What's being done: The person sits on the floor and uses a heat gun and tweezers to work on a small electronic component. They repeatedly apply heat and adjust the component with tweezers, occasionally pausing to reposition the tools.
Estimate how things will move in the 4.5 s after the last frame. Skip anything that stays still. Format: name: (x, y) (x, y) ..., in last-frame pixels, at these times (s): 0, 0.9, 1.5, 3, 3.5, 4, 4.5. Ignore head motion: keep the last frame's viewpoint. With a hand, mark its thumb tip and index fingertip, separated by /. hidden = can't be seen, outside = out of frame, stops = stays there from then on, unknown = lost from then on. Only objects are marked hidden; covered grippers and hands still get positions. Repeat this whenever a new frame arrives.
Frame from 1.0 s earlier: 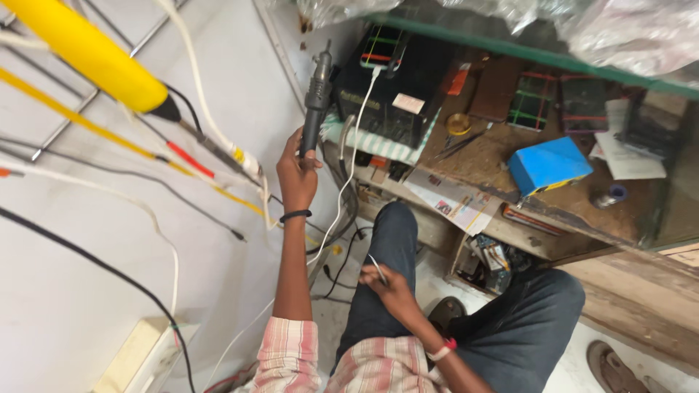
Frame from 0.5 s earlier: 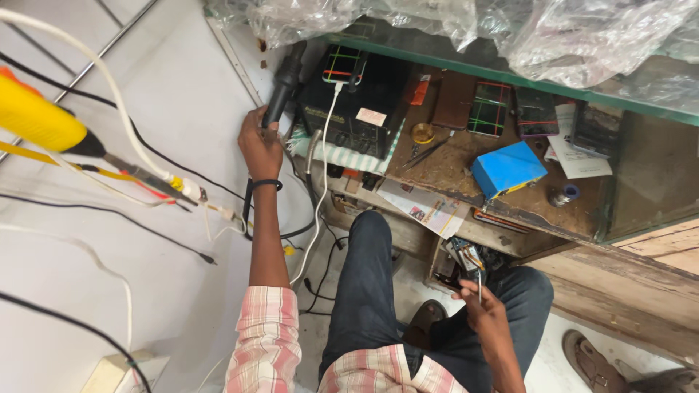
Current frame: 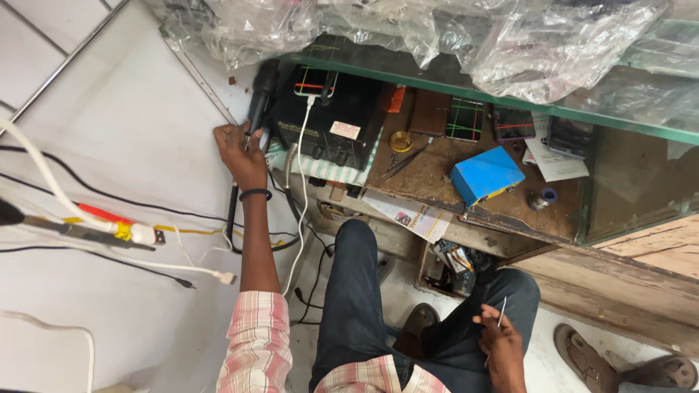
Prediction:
black heat gun: (261, 96) (262, 102) (262, 102) (262, 102) (262, 102) (270, 76) hidden
thin metal tweezers: (501, 313) (522, 329) (461, 235) hidden hidden (487, 204) (487, 204)
left hand: (261, 126)/(250, 127) (371, 299)/(351, 269) (432, 287)/(433, 263) (428, 179)/(414, 186) (376, 174)/(372, 158) (277, 84)/(270, 64) (299, 80)/(284, 69)
right hand: (489, 315)/(483, 307) (499, 322)/(534, 330) (477, 252)/(467, 227) (503, 238)/(499, 214) (496, 226)/(497, 207) (478, 307)/(478, 299) (487, 317)/(488, 308)

